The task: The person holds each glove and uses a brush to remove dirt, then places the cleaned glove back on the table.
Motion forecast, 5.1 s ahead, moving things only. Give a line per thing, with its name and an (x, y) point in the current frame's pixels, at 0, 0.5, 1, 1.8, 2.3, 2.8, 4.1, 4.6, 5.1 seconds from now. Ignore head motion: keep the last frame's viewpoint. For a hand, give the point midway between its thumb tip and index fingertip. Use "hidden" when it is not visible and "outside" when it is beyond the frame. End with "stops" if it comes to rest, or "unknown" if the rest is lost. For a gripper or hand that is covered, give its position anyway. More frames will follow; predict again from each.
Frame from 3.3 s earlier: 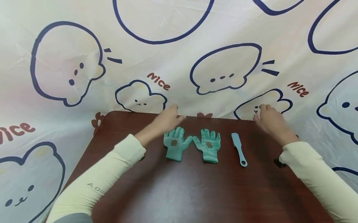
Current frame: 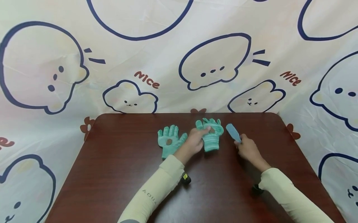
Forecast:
light blue brush: (236, 137) (218, 133) (220, 133) (226, 132) (221, 132) (223, 132) (221, 132) (223, 131) (236, 126)
brown dirt patch: (211, 130) hidden hidden (216, 130) hidden hidden hidden hidden (234, 147)
right hand: (233, 140) (217, 137) (219, 138) (224, 137) (220, 136) (221, 136) (220, 136) (223, 136) (234, 131)

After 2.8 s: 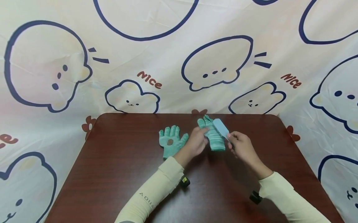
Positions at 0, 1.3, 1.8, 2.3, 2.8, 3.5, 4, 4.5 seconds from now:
light blue brush: (225, 133) (223, 133) (225, 132) (238, 126) (222, 131) (225, 131) (240, 123) (221, 129)
right hand: (223, 137) (222, 137) (224, 136) (235, 131) (221, 135) (226, 135) (237, 128) (220, 135)

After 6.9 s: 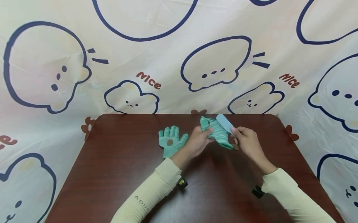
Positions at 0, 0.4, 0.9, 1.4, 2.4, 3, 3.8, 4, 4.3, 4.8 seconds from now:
light blue brush: (229, 127) (233, 125) (230, 124) (227, 125) (223, 125) (231, 123) (225, 126) (227, 125) (229, 125) (236, 120)
right hand: (229, 133) (234, 129) (231, 129) (229, 131) (224, 131) (233, 128) (226, 132) (227, 131) (230, 130) (234, 127)

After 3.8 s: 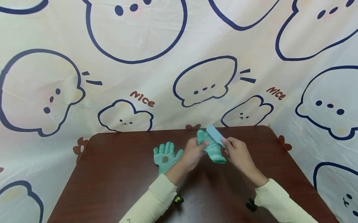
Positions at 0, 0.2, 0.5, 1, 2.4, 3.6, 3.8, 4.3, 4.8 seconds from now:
light blue brush: (219, 138) (220, 138) (222, 137) (229, 132) (233, 132) (221, 140) (223, 139) (227, 137) (215, 145)
right hand: (220, 144) (221, 143) (224, 142) (227, 139) (230, 137) (218, 146) (220, 146) (224, 145) (213, 152)

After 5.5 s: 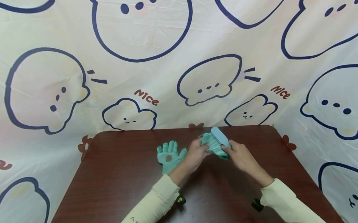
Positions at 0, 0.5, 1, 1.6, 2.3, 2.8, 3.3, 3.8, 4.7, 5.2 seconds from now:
light blue brush: (223, 139) (225, 138) (221, 142) (232, 134) (220, 140) (229, 137) (219, 143) (221, 141) (222, 140) (218, 140)
right hand: (220, 148) (221, 145) (218, 150) (227, 141) (218, 148) (227, 146) (215, 150) (218, 149) (218, 148) (215, 148)

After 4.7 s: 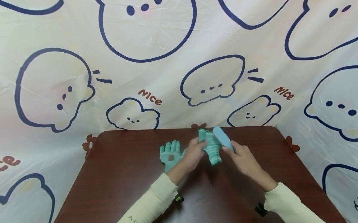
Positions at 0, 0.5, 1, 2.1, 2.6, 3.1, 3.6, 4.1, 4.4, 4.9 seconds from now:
light blue brush: (225, 140) (221, 140) (223, 139) (221, 139) (237, 133) (219, 141) (222, 137) (236, 132) (220, 140) (221, 139)
right hand: (221, 148) (218, 148) (220, 146) (217, 147) (231, 136) (214, 147) (219, 144) (231, 138) (217, 148) (218, 147)

